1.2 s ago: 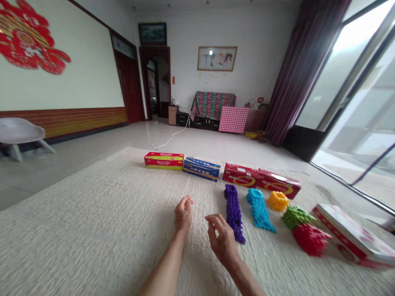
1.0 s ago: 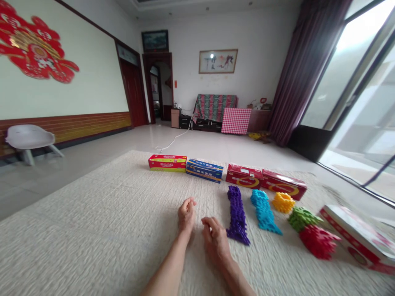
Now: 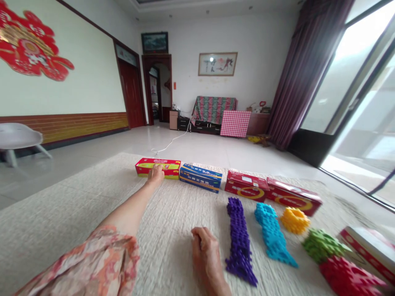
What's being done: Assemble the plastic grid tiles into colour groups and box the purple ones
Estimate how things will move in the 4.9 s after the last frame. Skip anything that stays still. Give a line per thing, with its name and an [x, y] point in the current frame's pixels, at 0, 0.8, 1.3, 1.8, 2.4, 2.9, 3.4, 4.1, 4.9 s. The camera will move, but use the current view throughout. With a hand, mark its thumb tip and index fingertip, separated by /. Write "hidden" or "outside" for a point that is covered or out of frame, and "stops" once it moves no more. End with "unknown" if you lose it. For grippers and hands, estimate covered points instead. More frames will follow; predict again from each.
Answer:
red and yellow-green cardboard box: [158, 169] [156, 220] [165, 243] [165, 240] [164, 241] [166, 240] [173, 228] [174, 231] [181, 225]
left hand: [162, 171]/[164, 170] [161, 230]/[166, 231] [144, 231]/[151, 217] [137, 235]/[150, 212] [140, 226]/[147, 206] [139, 206]/[141, 197] [149, 194]/[150, 191] [146, 208]/[150, 194] [145, 214]/[150, 202]
right hand: [198, 236]/[190, 237] [205, 232]/[206, 220] [189, 251]/[188, 233] [193, 259]/[188, 226] [192, 238]/[190, 232] [201, 210]/[205, 210] unknown

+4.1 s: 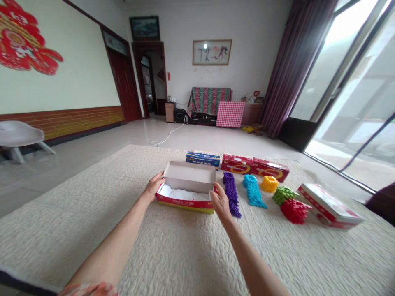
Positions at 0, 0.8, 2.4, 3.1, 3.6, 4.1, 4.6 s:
red and yellow-green cardboard box: [187, 192] [190, 190] [190, 191] [190, 191] [190, 190] [189, 191] [192, 184]
right hand: [213, 191]/[213, 183] [241, 215]/[239, 206] [238, 216]/[234, 218] [241, 216]/[237, 214] [249, 214]/[244, 214] stops

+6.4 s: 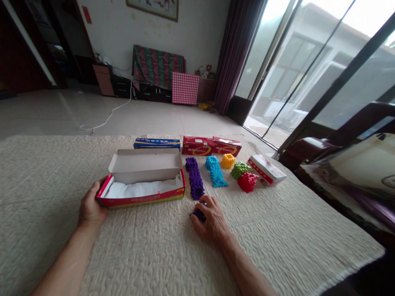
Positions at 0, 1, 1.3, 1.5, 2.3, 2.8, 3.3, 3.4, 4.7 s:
red and yellow-green cardboard box: [144, 184] [152, 183] [153, 181] [153, 180] [152, 183] stops
purple square frame tile: [198, 193] [194, 170] [139, 186] [134, 191] stops
purple square frame tile: hidden hidden hidden hidden [195, 189] [197, 188] [197, 188] [197, 188] [178, 176]
left hand: [99, 181]/[108, 176] [108, 183]/[114, 177] stops
right hand: [194, 216]/[194, 211] [195, 172]/[194, 170] [143, 178]/[141, 180] [138, 182]/[137, 186] [199, 172]/[198, 173] [193, 189]/[200, 181] [193, 189]/[200, 181] [196, 189]/[202, 181] [183, 183]/[179, 171]

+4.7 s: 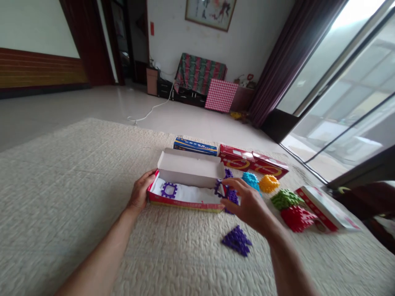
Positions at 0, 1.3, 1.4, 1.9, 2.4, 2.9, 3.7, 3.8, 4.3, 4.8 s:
purple square frame tile: [221, 189] [185, 194] stops
purple square frame tile: hidden [232, 207] [232, 204] [233, 203] [246, 212] [246, 221] [183, 187] [186, 190] [203, 193] [202, 196]
right hand: [226, 199]/[222, 183] [235, 199]/[239, 194] [230, 201]/[235, 194] [229, 201]/[233, 195] [242, 211]/[245, 208] [252, 230]/[242, 216] [188, 194]/[180, 185] [190, 195]/[183, 186] [206, 197]/[200, 192] [240, 194]/[237, 193]

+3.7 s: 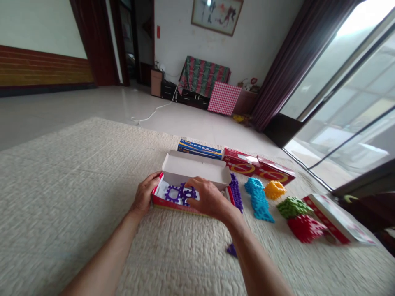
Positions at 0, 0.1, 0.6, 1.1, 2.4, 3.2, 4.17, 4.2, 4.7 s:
purple square frame tile: [188, 192] [191, 194] [207, 198] stops
purple square grid tile: hidden hidden hidden [237, 210] [249, 222] [240, 200] [172, 193] stops
right hand: [193, 199]/[185, 189] [195, 200]/[188, 190] [211, 202]/[204, 196] [247, 201]/[244, 199] [258, 220]/[252, 215] [241, 207]/[241, 195] [184, 193]/[182, 187] [187, 192]/[185, 186] [240, 209]/[241, 199]

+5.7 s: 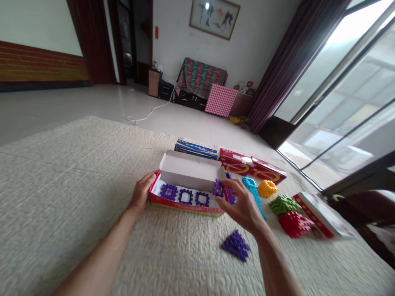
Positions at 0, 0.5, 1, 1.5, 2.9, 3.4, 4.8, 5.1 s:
purple square grid tile: [220, 189] [190, 192] [186, 196] stops
purple square grid tile: hidden hidden hidden hidden [230, 198] [235, 212] [203, 196] [204, 196]
right hand: [218, 197]/[220, 184] [189, 199]/[188, 187] [192, 193]/[185, 191] [189, 194]/[182, 196] [228, 199]/[234, 189] [235, 218]/[235, 202] [211, 195]/[210, 190] [239, 187]/[235, 186]

